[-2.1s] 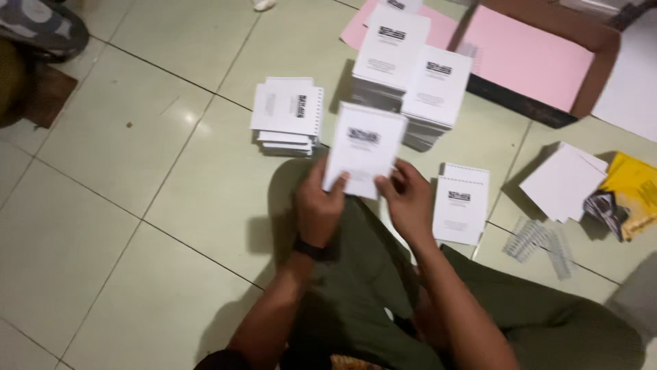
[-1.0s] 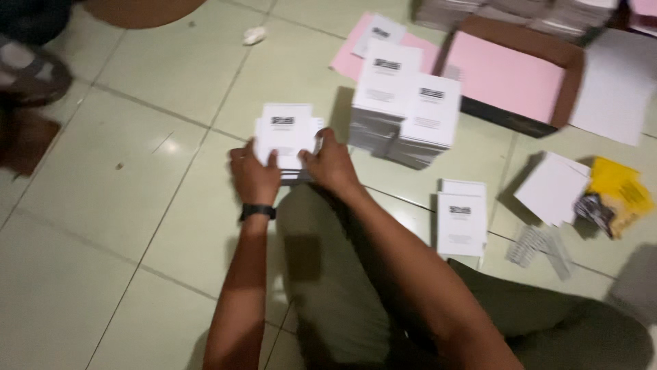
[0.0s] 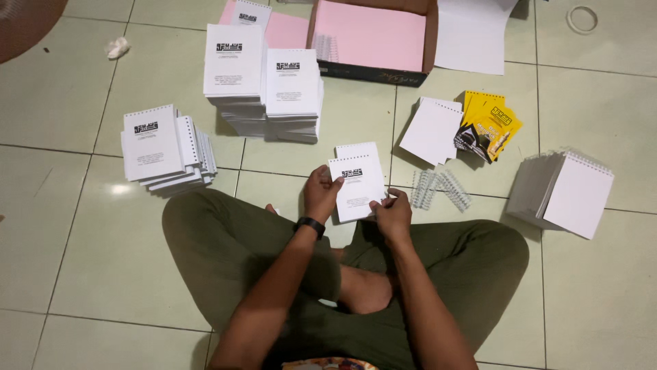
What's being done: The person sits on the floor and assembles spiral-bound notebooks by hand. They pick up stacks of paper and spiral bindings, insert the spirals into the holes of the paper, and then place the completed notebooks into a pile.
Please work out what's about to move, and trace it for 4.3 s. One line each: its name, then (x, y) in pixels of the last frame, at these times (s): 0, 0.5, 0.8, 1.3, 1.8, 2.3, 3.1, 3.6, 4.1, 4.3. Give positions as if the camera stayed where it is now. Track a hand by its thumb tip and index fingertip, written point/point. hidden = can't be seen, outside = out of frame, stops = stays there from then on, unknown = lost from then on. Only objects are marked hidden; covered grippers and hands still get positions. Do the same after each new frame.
white hole-punched paper pad with black logo: (358, 187) (371, 168) (371, 168) (347, 169) (179, 176) (148, 138) (149, 144) stops
white hole-punched paper pad with black logo: (356, 150) (356, 150) (356, 150) (356, 150) (356, 150) (356, 150) (356, 150) (358, 169) stops
left hand: (342, 179)/(325, 168) (353, 169)/(353, 158) (357, 171)/(351, 161) (328, 185)/(322, 173) (161, 190)/(156, 169) (126, 134)/(105, 122) (173, 137)/(168, 126) (360, 211)/(367, 175) (358, 201)/(364, 172) (361, 190)/(364, 170)
right hand: (373, 203)/(390, 192) (383, 177)/(383, 168) (384, 177)/(384, 174) (354, 190)/(357, 179) (207, 152)/(216, 143) (178, 134)/(185, 136) (306, 179)/(311, 175) (386, 192)/(390, 182) (382, 190)/(387, 178) (382, 186)/(386, 177)

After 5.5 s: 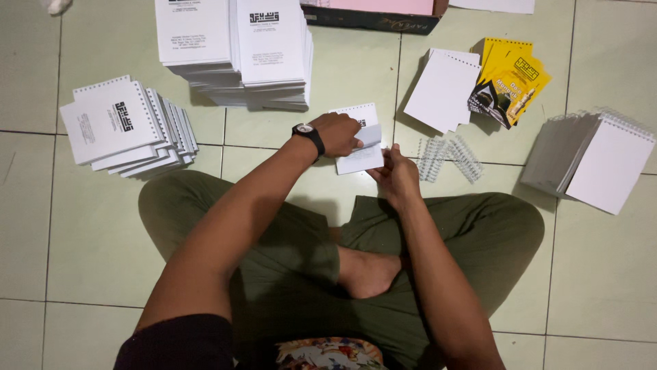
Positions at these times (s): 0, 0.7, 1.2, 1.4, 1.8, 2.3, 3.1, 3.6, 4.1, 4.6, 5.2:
right hand: (397, 144)/(377, 152) (396, 144)/(379, 151) (396, 144)/(379, 152) (394, 143)/(378, 150) (394, 143)/(377, 151) (394, 143)/(378, 150) (393, 144)/(378, 150) (393, 144)/(378, 150) (393, 144)/(378, 150) (388, 148)/(378, 150) (381, 154)/(380, 151)

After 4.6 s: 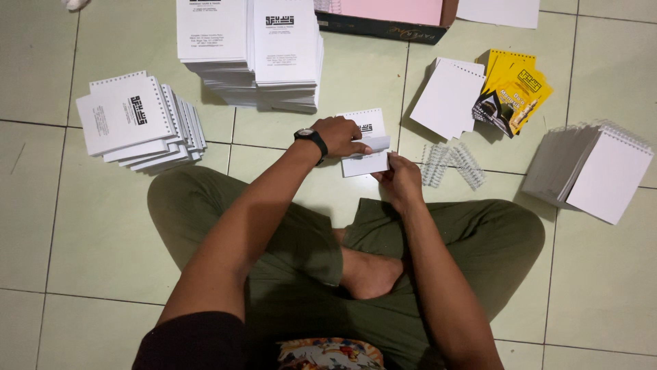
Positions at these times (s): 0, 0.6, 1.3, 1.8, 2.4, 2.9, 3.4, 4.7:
left hand: (371, 152)/(360, 142) (371, 151)/(360, 143) (370, 150)/(358, 147) (371, 150)/(359, 145) (371, 151)/(359, 146) (372, 152)/(360, 146) (371, 152)/(357, 148) (368, 173)/(361, 156)

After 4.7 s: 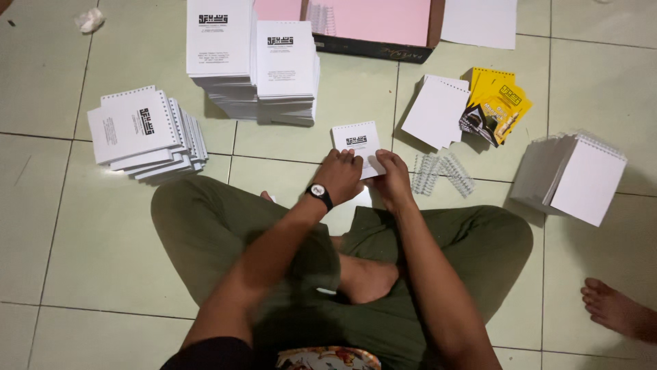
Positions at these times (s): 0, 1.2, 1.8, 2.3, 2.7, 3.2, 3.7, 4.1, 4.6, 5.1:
white hole-punched paper pad with black logo: (358, 149) (367, 146) (371, 150) (359, 149) (342, 162) (298, 164) (129, 136) (118, 125) (121, 126) (125, 126)
left hand: (363, 181)/(356, 165) (341, 144)/(335, 129) (350, 154)/(350, 143) (345, 157)/(340, 147) (335, 168)/(327, 154) (288, 183)/(280, 172) (120, 154)/(113, 137) (112, 141)/(89, 136) (110, 145)/(86, 138) (293, 174)/(272, 151)
right hand: (380, 151)/(380, 151) (377, 163)/(382, 148) (378, 163)/(380, 156) (356, 169)/(363, 165) (345, 185)/(348, 173) (307, 192)/(307, 178) (151, 125)/(156, 101) (131, 104)/(133, 86) (139, 107)/(153, 86) (323, 160)/(327, 146)

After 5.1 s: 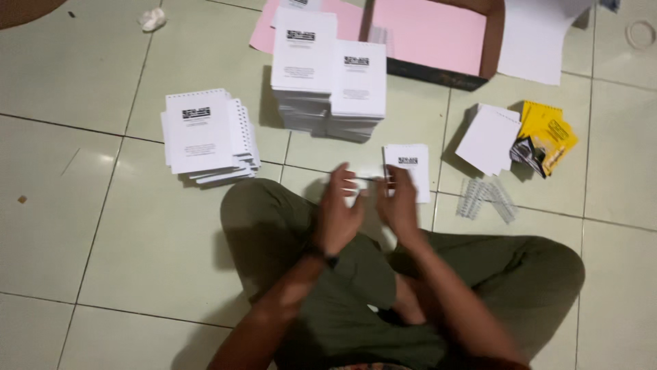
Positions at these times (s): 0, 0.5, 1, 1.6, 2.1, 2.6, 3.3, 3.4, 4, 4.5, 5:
white hole-punched paper pad with black logo: (408, 172) (405, 172) (409, 169) (414, 174) (409, 173) (406, 174) (406, 175) (408, 175) (406, 175) (411, 167) (265, 187)
left hand: (361, 191)/(345, 167) (392, 185)/(376, 168) (396, 172)/(363, 157) (396, 180)/(393, 163) (392, 177)/(388, 165) (391, 177)/(386, 167) (389, 180)/(386, 166) (388, 180)/(386, 164) (388, 177)/(383, 167) (386, 195)/(379, 179) (235, 197)/(226, 191)
right hand: (383, 178)/(387, 165) (416, 183)/(422, 176) (424, 185)/(431, 171) (422, 189)/(429, 170) (420, 187)/(415, 184) (420, 190)/(417, 185) (417, 190)/(416, 185) (421, 190)/(418, 186) (418, 190)/(414, 185) (411, 192)/(412, 183) (304, 160)/(300, 147)

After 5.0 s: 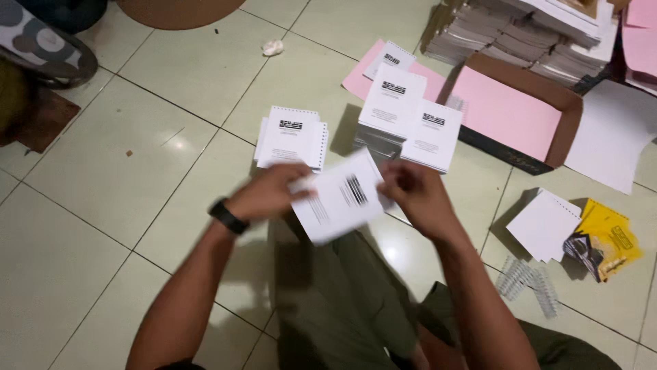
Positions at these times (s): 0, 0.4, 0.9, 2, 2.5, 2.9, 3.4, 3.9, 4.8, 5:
white hole-punched paper pad with black logo: (339, 196) (292, 130) (293, 137) stops
tall stack of white printed pages: (430, 139) (430, 139) (430, 139) (423, 146) (433, 153) (447, 177) (461, 170) (463, 167) (455, 172) (462, 172)
left hand: (314, 196)/(306, 190) (269, 118)/(260, 113) (259, 118)/(244, 101) (402, 188)/(377, 173) (418, 186)/(401, 166) (439, 214)/(421, 192) (448, 168)/(418, 158) (457, 197)/(446, 144) (428, 197)/(447, 166) (440, 212)/(467, 168)
right hand: (379, 184)/(378, 173) (322, 134)/(326, 129) (331, 148)/(339, 149) (443, 162)/(442, 130) (457, 174)/(451, 144) (453, 179)/(457, 159) (519, 182)/(502, 190) (502, 150)/(510, 152) (446, 130)/(452, 150) (460, 124)/(459, 140)

